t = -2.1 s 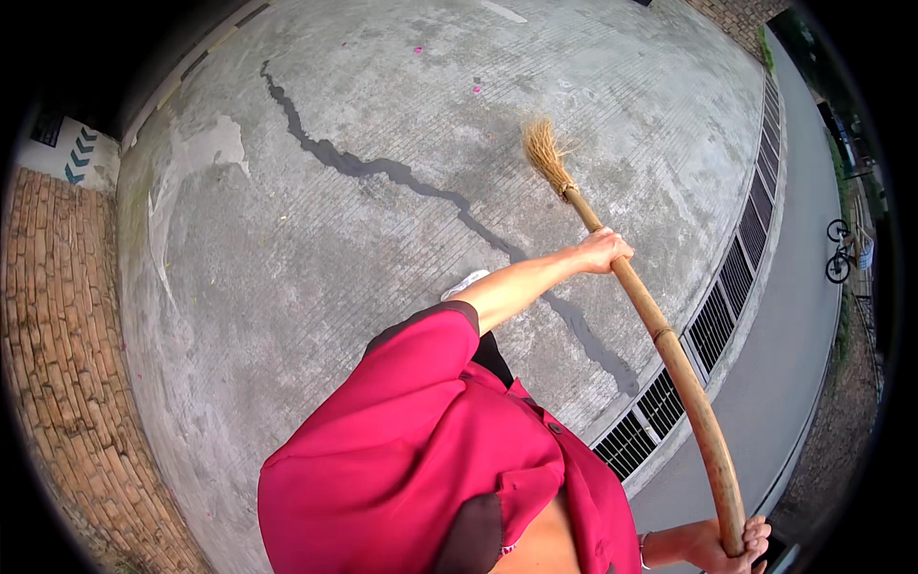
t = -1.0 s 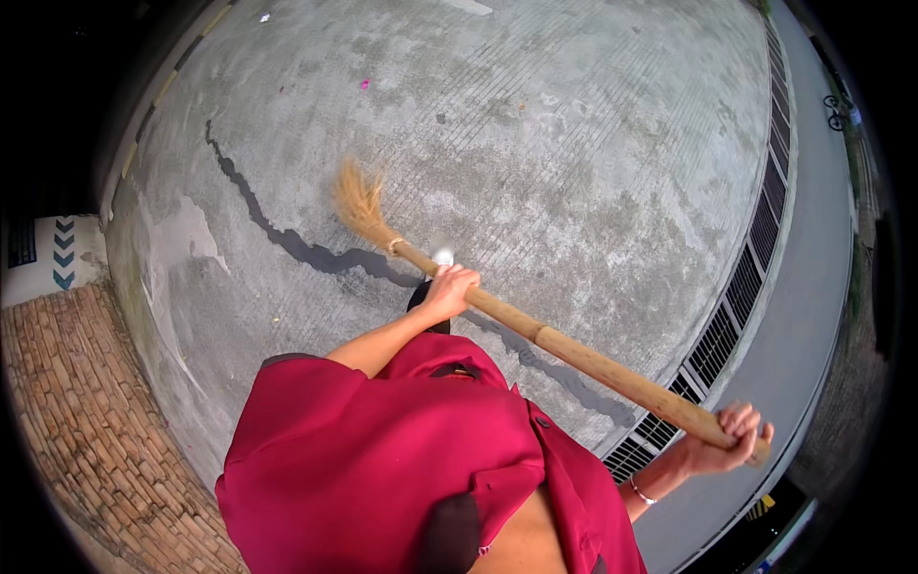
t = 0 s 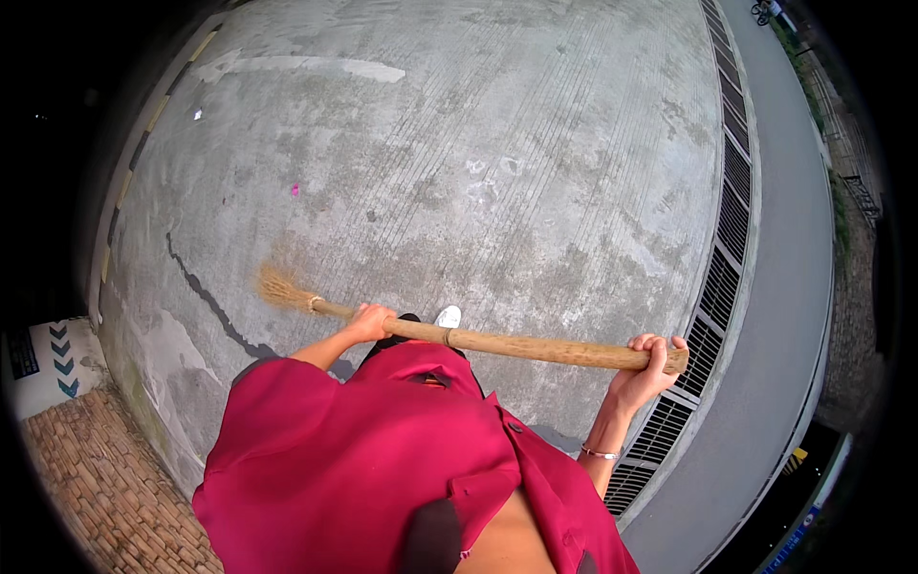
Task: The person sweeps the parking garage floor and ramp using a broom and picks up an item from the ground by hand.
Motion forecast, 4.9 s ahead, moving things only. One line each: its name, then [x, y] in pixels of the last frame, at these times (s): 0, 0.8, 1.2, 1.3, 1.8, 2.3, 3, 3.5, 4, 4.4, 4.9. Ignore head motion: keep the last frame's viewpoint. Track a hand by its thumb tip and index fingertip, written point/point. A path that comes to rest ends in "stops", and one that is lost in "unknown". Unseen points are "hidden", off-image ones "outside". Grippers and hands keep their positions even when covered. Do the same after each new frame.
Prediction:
bamboo straw broom: [452, 337] [367, 213] [445, 102] [495, 74] [643, 73] [446, 60] [350, 18] outside [270, 31] outside [202, 45]
left hand: [395, 333]/[394, 328] [335, 268]/[333, 263] [382, 143]/[383, 139] [449, 100]/[450, 94] [622, 93]/[624, 90] [390, 116]/[389, 113] [356, 58]/[353, 54] [309, 18]/[305, 14] [270, 80]/[269, 81] [261, 21]/[261, 19] [207, 83]/[207, 80]
right hand: [673, 347]/[684, 344] [500, 96]/[513, 88] [670, 68]/[680, 65] [761, 120]/[770, 117] [796, 127]/[802, 132] [576, 5]/[580, 5] outside outside outside outside outside

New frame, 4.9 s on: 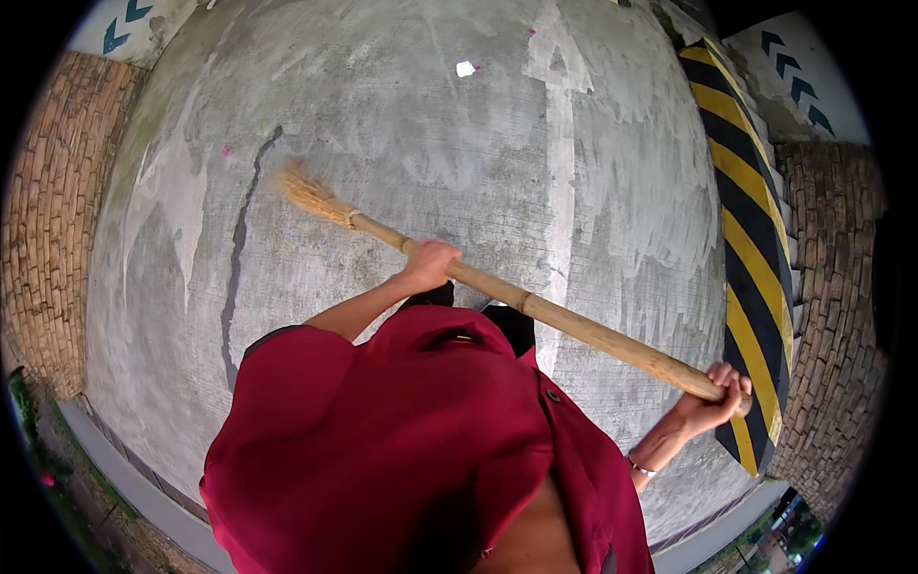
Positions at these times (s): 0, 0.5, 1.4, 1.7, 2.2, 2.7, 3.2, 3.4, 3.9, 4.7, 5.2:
bamboo straw broom: [509, 294] [633, 248] [557, 96] [542, 54] [661, 58] [577, 16] [618, 2] outside outside outside outside
crumpled white paper scrap: [465, 69] [465, 69] [465, 69] [465, 69] [465, 69] [352, 24] [288, 61] stops
left hand: [446, 268]/[452, 265] [588, 240]/[593, 238] [503, 121]/[507, 119] [464, 83]/[471, 81] [629, 72]/[632, 71] [514, 33]/[517, 33] [595, 20]/[600, 19] [528, 1]/outside outside outside outside
right hand: [737, 382]/[741, 381] [816, 403]/[815, 410] [749, 127]/[751, 132] [706, 59]/[707, 58] [790, 105]/[791, 108] [695, 32]/[698, 33] [735, 11]/[737, 13] outside outside outside outside

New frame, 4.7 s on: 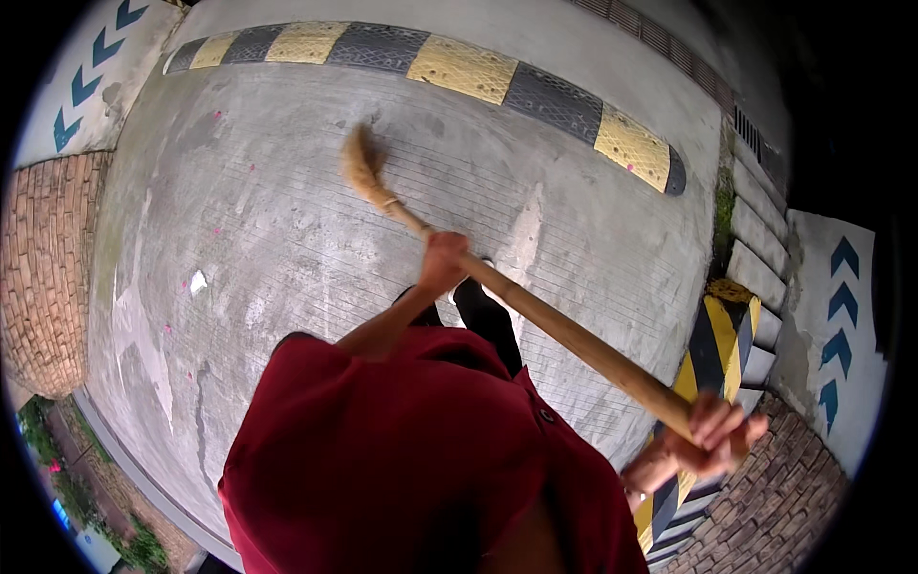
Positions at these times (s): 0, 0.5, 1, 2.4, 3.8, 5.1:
bamboo straw broom: [516, 297] [535, 282] [686, 272] [315, 96] outside outside
left hand: [464, 258]/[466, 250] [478, 236]/[482, 231] [663, 240]/[668, 236] [316, 139]/[314, 135] outside [225, 21]/[224, 19]
right hand: [725, 445]/[752, 421] [735, 477]/[753, 462] [716, 446]/[721, 448] outside unknown

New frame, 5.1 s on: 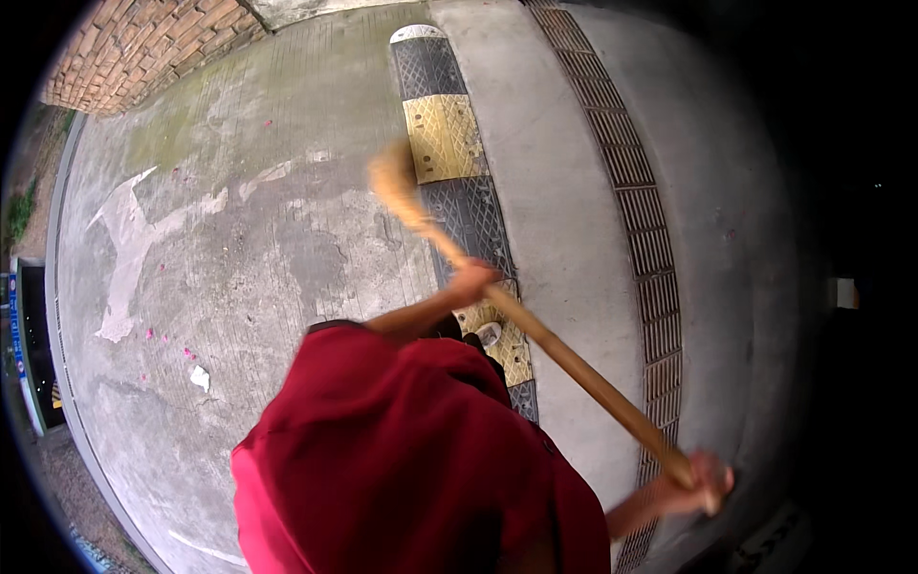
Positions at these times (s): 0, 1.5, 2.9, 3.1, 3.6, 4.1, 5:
bamboo straw broom: [534, 327] [588, 53] outside outside outside outside outside
left hand: [488, 293]/[492, 283] [568, 85]/[572, 81] outside outside outside outside outside
right hand: [708, 473]/[720, 460] [771, 72]/[769, 76] outside outside outside outside outside

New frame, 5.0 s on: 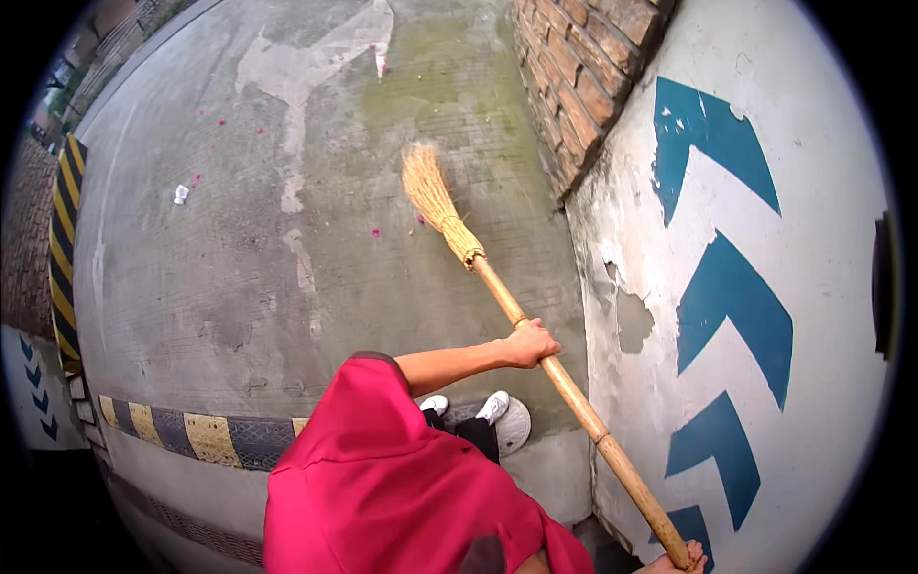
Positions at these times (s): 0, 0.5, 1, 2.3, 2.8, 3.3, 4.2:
bamboo straw broom: [549, 364] [533, 356] [626, 231] [356, 78] outside [232, 99] [208, 61]
left hand: [535, 357]/[541, 355] [462, 349]/[462, 341] [586, 225]/[589, 221] [329, 160]/[323, 155] [347, 25]/[343, 20] [229, 171]/[226, 169] [205, 114]/[203, 110]
right hand: [708, 567]/[701, 561] [799, 372]/[802, 347] [859, 329]/[850, 345] outside outside [234, 28]/[239, 23] outside

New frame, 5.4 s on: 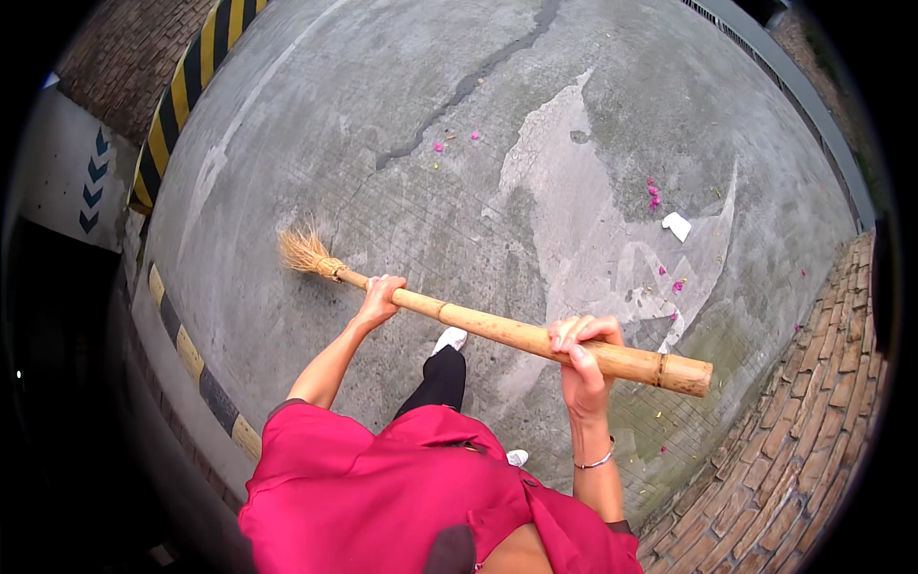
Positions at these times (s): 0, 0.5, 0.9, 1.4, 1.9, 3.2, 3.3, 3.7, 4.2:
bamboo straw broom: [473, 321] [693, 202] [530, 109] [658, 50] outside outside outside outside outside
left hand: [399, 299]/[402, 293] [674, 208]/[681, 203] [457, 125]/[461, 118] [647, 87]/[652, 81] [478, 33]/[483, 28] [668, 16]/[672, 14] [679, 19]/[682, 17] outside [733, 30]/[737, 30]
right hand: [575, 349]/[587, 339] [827, 407]/[833, 421] [654, 91]/[665, 95] [744, 6]/[760, 14] outside unknown

